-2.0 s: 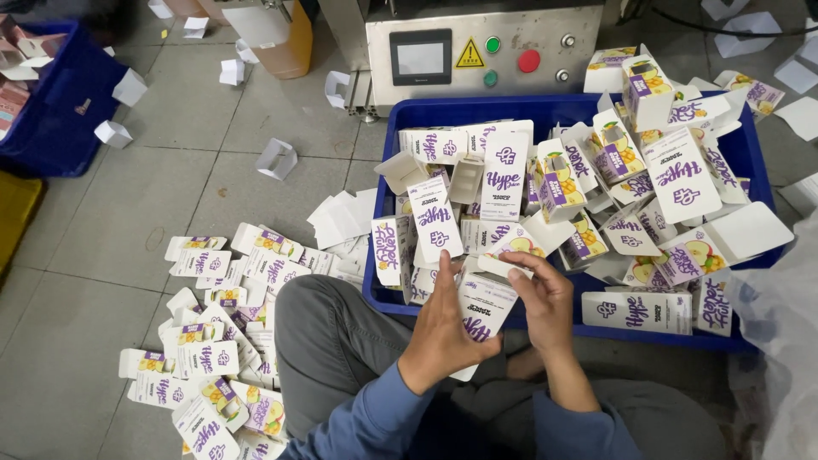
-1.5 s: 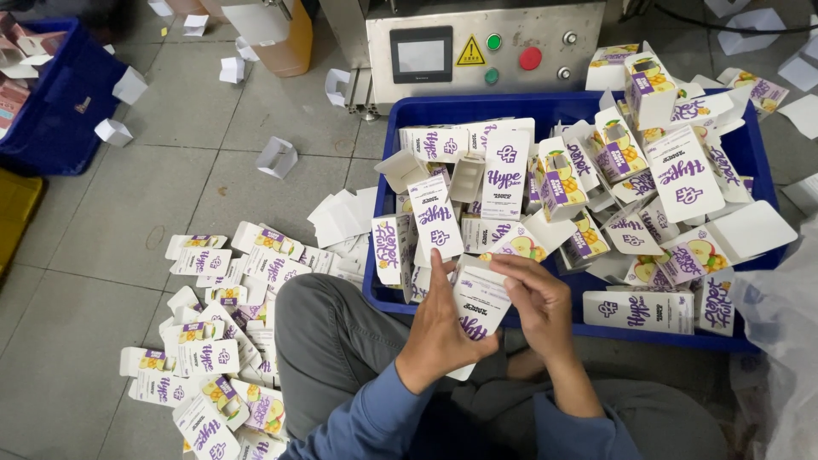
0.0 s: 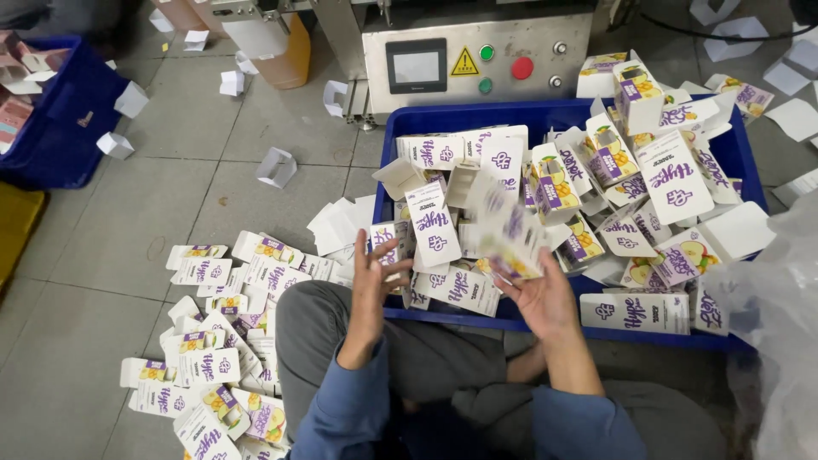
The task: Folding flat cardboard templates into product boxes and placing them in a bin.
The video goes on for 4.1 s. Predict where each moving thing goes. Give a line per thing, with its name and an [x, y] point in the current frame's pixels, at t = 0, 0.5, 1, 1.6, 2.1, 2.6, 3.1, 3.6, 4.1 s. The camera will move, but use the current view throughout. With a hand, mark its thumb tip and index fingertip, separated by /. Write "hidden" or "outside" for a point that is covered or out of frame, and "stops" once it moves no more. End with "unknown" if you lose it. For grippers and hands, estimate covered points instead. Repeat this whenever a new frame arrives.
white and purple Hype juice carton: [506, 233] [490, 210] stops
white and purple Hype juice carton: [272, 266] [272, 266] [272, 266] [259, 259] [264, 197] [442, 288] [456, 290] [466, 301] [467, 333]
left hand: [374, 261]/[359, 231] [286, 251]/[260, 231] [284, 294]/[253, 276] [275, 277]/[254, 283] [302, 229]/[287, 222] [448, 321]/[457, 289] [469, 298]/[451, 297] [466, 292]/[442, 243] [460, 307]/[459, 280]
right hand: [548, 247]/[519, 244] [502, 266]/[486, 259] [484, 272]/[476, 263] [481, 274]/[476, 265] [483, 279]/[480, 262] [481, 280]/[480, 252] [491, 287]/[484, 247] [490, 280]/[500, 238] [486, 299]/[512, 270]

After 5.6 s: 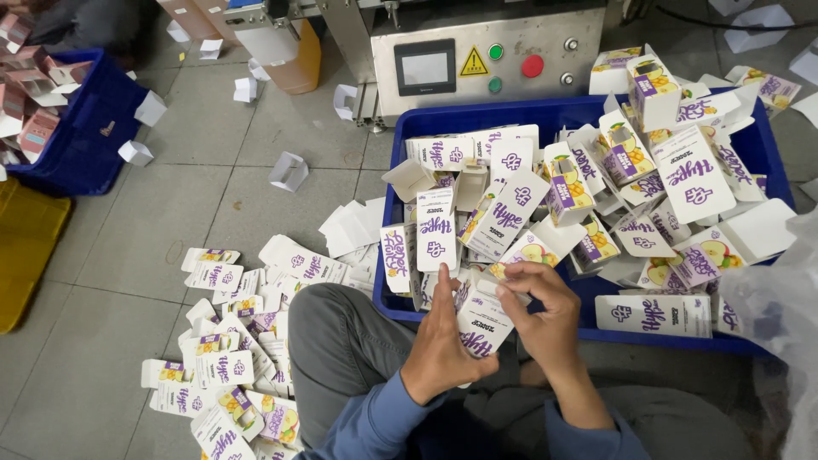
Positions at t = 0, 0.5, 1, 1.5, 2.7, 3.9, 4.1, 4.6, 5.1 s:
white and purple Hype juice carton: [483, 319] [479, 324] [466, 334] [466, 340] [565, 245] [518, 265] stops
white and purple Hype juice carton: [302, 263] [302, 263] [302, 263] [302, 263] [302, 263] [299, 265] [298, 258] [379, 241] [484, 282]
left hand: [490, 351]/[442, 265] [495, 360]/[440, 260] [462, 298]/[459, 258] [461, 296]/[465, 274] [483, 309]/[482, 287] [318, 278]/[260, 280] [293, 271]/[263, 263] [357, 254]/[353, 245] [458, 332]/[434, 254]
right hand: [501, 294]/[505, 286] [495, 312]/[494, 280] [483, 301]/[488, 273] [472, 305]/[485, 283] [612, 265]/[592, 259] [554, 259]/[544, 271] [551, 261]/[544, 271] [451, 325]/[486, 262] [465, 324]/[484, 287]

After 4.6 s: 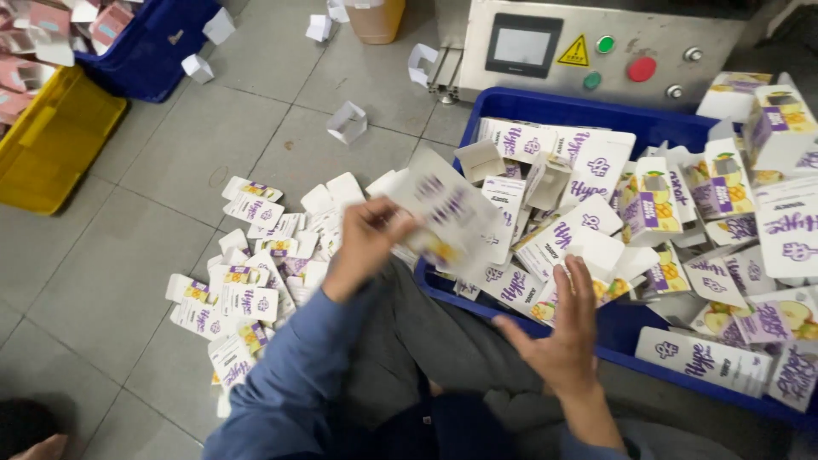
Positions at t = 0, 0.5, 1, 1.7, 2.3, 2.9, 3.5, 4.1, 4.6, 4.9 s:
white and purple Hype juice carton: [441, 215] [537, 283] [512, 302] [566, 288] [515, 357] [519, 319] [525, 323] [525, 318] [517, 325] [520, 324]
left hand: [417, 223]/[416, 213] [507, 328]/[496, 242] [509, 315]/[513, 305] [485, 294]/[498, 251] [526, 331]/[519, 306] [542, 357]/[502, 249] [528, 354]/[509, 265] [522, 352]/[504, 257] [526, 358]/[525, 276] [527, 353]/[522, 277]
right hand: [497, 318]/[556, 265] [505, 320]/[533, 287] [519, 326]/[519, 303] [551, 329]/[581, 292] [547, 327]/[548, 324] [538, 309]/[578, 272] [553, 306]/[551, 282] [542, 319]/[541, 287] [533, 317]/[536, 287] [533, 312]/[533, 288]

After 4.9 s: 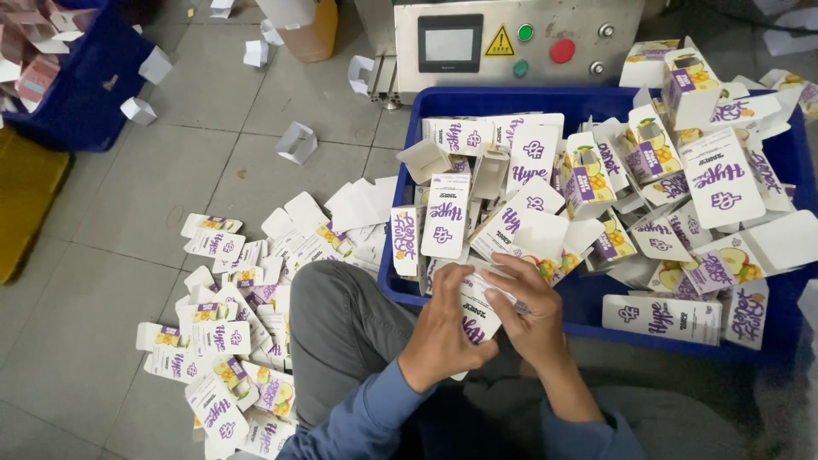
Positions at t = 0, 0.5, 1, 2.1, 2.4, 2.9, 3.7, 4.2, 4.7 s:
white and purple Hype juice carton: [482, 310] [476, 312] [510, 260] [473, 76] stops
white and purple Hype juice carton: [313, 231] [313, 231] [313, 231] [313, 231] [298, 231] [292, 227] [456, 277] [450, 276] [471, 296]
left hand: [487, 337]/[469, 265] [488, 337]/[463, 261] [484, 284]/[480, 246] [316, 237]/[296, 216] [325, 258]/[290, 226] [295, 232]/[280, 223] [455, 273]/[460, 258] [479, 272]/[453, 256] [476, 281]/[428, 221]
right hand: [487, 296]/[483, 274] [481, 295]/[492, 286] [608, 256]/[606, 235] [551, 255]/[564, 232] [534, 261]/[547, 232] [536, 266]/[551, 236] [501, 286]/[510, 252] [469, 311]/[462, 289] [504, 298]/[525, 245]

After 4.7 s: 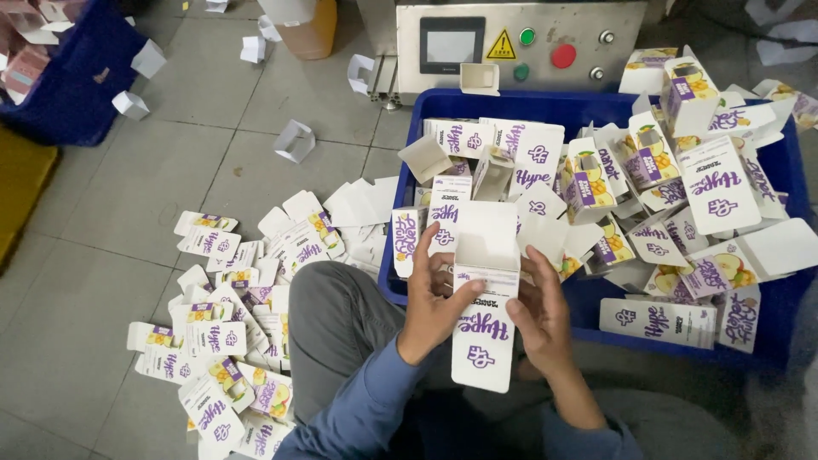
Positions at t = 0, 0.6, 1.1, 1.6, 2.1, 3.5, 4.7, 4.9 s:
white and purple Hype juice carton: [486, 300] [486, 342] [494, 295] [492, 304] [490, 299] [501, 281] [523, 189] [523, 189]
left hand: [481, 284]/[433, 223] [490, 299]/[484, 301] [517, 335]/[477, 243] [496, 337]/[484, 252] [494, 331]/[476, 246] [491, 303]/[477, 262] [311, 261]/[298, 226] [330, 248]/[302, 239]
right hand: [508, 301]/[529, 248] [508, 308]/[520, 319] [498, 297]/[596, 252] [518, 280]/[517, 263] [514, 290]/[501, 265] [575, 263]/[601, 227] [498, 272]/[503, 254] [497, 273]/[501, 256]

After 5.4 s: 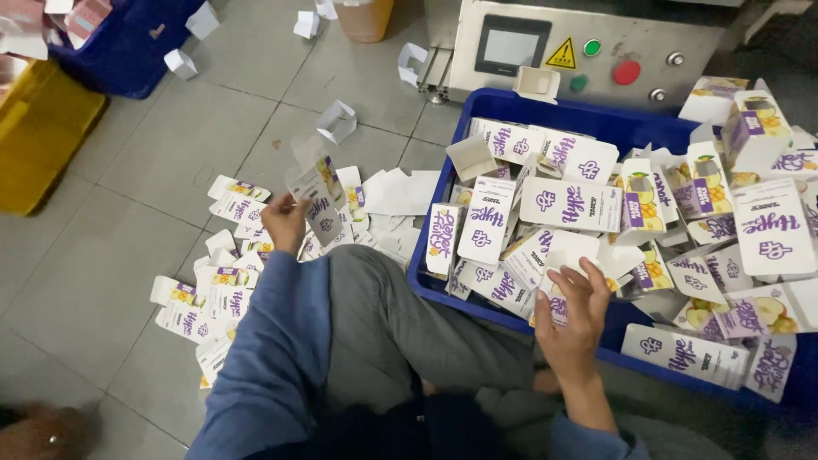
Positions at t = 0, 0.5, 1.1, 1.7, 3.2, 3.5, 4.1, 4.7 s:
white and purple Hype juice carton: [317, 192] [512, 287] [520, 286] [536, 348] [531, 326] [531, 328] [596, 251] [605, 230]
left hand: [304, 203]/[297, 195] [488, 307]/[490, 280] [515, 287]/[478, 236] [535, 322]/[522, 303] [530, 355]/[493, 251] [533, 361]/[499, 258] [503, 301]/[504, 258] [370, 219]/[343, 203]
right hand: [540, 294]/[551, 273] [519, 318]/[544, 269] [507, 316]/[522, 280] [550, 324]/[547, 319] [535, 316]/[538, 291] [531, 318]/[536, 297] [653, 299]/[633, 289] [629, 305]/[641, 280]

